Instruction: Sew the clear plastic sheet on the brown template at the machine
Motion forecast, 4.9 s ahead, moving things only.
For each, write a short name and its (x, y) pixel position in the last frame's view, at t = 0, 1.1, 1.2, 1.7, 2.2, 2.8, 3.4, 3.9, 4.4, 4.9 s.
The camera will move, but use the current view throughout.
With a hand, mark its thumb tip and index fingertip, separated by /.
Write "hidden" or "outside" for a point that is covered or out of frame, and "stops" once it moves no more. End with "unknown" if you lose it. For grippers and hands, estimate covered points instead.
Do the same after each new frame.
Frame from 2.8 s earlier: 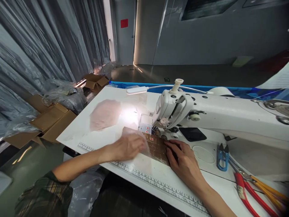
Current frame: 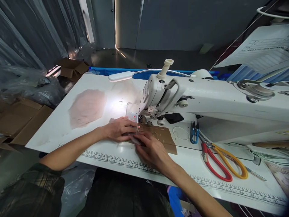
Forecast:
translucent pinkish sheet: (126, 135) (131, 131) (131, 131) (130, 130) (131, 131) (132, 130) (132, 131) (128, 128) stops
left hand: (132, 137)/(136, 133) (133, 135)/(132, 136) (132, 134)/(132, 136) (132, 134)/(131, 134) (132, 135)/(131, 136) (133, 135)/(131, 136) (133, 135)/(131, 136) (135, 128)/(132, 125) (134, 121)/(131, 120) (133, 122)/(131, 122)
right hand: (137, 144)/(132, 139) (143, 133)/(134, 126) (143, 133)/(135, 125) (142, 131)/(135, 123) (142, 131)/(136, 123) (146, 130)/(139, 123) (148, 129)/(141, 124) (143, 137)/(135, 133) stops

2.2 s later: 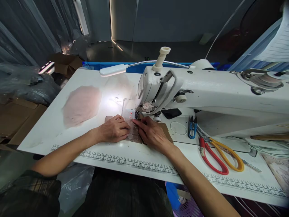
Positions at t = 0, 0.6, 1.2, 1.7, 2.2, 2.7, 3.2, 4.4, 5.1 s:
translucent pinkish sheet: (127, 128) (128, 127) (128, 127) (125, 125) (123, 126) (124, 127) (125, 125) (125, 122) (125, 122)
left hand: (129, 132)/(127, 134) (130, 132)/(127, 133) (129, 132)/(128, 133) (131, 125)/(128, 122) (130, 118)/(127, 117) (129, 118)/(127, 118) (132, 124)/(132, 118) (133, 124)/(133, 114) (132, 122)/(134, 115)
right hand: (139, 127)/(132, 120) (142, 126)/(135, 119) (145, 125)/(138, 120) (140, 134)/(131, 130) (140, 134)/(132, 129) (140, 134)/(132, 129) (140, 134)/(132, 129) (141, 133)/(132, 126) (142, 133)/(133, 127)

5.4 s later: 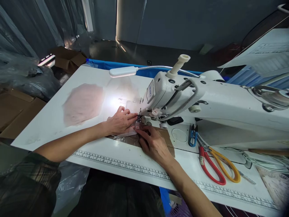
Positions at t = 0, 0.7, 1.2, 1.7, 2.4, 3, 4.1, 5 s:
translucent pinkish sheet: (127, 125) (128, 126) (129, 125) (132, 127) (132, 129) (133, 128) (131, 131) (131, 124)
left hand: (135, 126)/(136, 118) (135, 131)/(137, 125) (138, 126)/(137, 118) (133, 140)/(134, 134) (134, 134)/(136, 132) (136, 131)/(134, 132) (132, 138)/(133, 136) (133, 136)/(135, 130)
right hand: (142, 137)/(136, 130) (143, 137)/(137, 129) (143, 132)/(139, 122) (152, 128)/(149, 127) (148, 126)/(142, 124) (145, 130)/(138, 124) (143, 133)/(137, 127) (144, 132)/(138, 126)

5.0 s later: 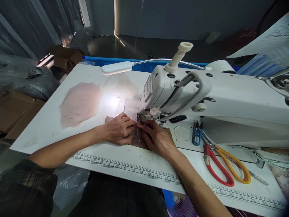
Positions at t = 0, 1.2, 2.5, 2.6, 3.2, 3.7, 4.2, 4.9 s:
translucent pinkish sheet: (129, 124) (126, 114) (125, 87) (125, 87) (119, 86) stops
translucent pinkish sheet: hidden hidden hidden hidden hidden (79, 105) (125, 151) (130, 155)
left hand: (132, 136)/(134, 130) (135, 130)/(135, 118) (136, 83)/(134, 80) (137, 86)/(135, 81) (109, 106)/(112, 100) (84, 102)/(84, 106) (137, 146)/(137, 143) (132, 143)/(131, 143)
right hand: (144, 131)/(137, 125) (151, 121)/(148, 124) (155, 124)/(151, 121) (154, 124)/(151, 121) (150, 125)/(146, 120) (149, 124)/(145, 119) (149, 126)/(145, 120) (143, 132)/(137, 125)

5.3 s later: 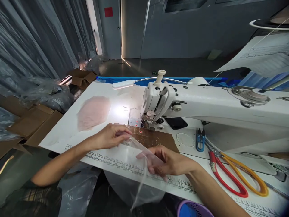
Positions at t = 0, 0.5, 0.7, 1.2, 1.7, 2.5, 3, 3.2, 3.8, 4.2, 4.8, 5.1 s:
translucent pinkish sheet: (138, 171) (135, 148) (135, 147) (135, 147) (130, 132) (132, 136) (132, 139) (132, 138) stops
left hand: (129, 136)/(132, 136) (133, 128)/(136, 129) (140, 136)/(140, 136) (138, 132)/(137, 136) (137, 122)/(134, 120) (133, 145)/(130, 143) (132, 145)/(130, 146) (133, 146)/(132, 146) (134, 144)/(136, 144) (134, 144)/(136, 144) (135, 144)/(136, 144) (134, 142)/(135, 143)
right hand: (149, 169)/(135, 158) (148, 135)/(145, 127) (151, 133)/(147, 128) (141, 138)/(141, 141) (140, 137)/(138, 134) (145, 135)/(137, 125) (145, 135)/(138, 130) (145, 135)/(138, 128) (148, 137)/(140, 132) (149, 138)/(140, 133) (148, 144)/(138, 141) (148, 144)/(138, 141)

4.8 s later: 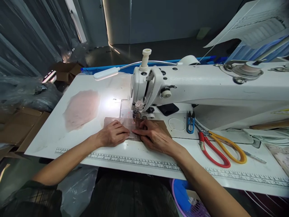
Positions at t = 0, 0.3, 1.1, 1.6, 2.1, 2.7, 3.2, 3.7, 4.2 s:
translucent pinkish sheet: (126, 129) (126, 129) (125, 127) (126, 128) (126, 127) (126, 122) (127, 123) (127, 123) (127, 128)
left hand: (128, 136)/(129, 136) (127, 135)/(128, 135) (129, 139)/(129, 124) (129, 133)/(130, 122) (131, 128)/(130, 120) (131, 124)/(132, 115) (131, 124)/(132, 115) (131, 127)/(131, 119) (127, 136)/(125, 136)
right hand: (141, 134)/(132, 132) (141, 134)/(131, 132) (140, 133)/(131, 131) (140, 134)/(131, 131) (140, 134)/(131, 131) (140, 130)/(132, 126) stops

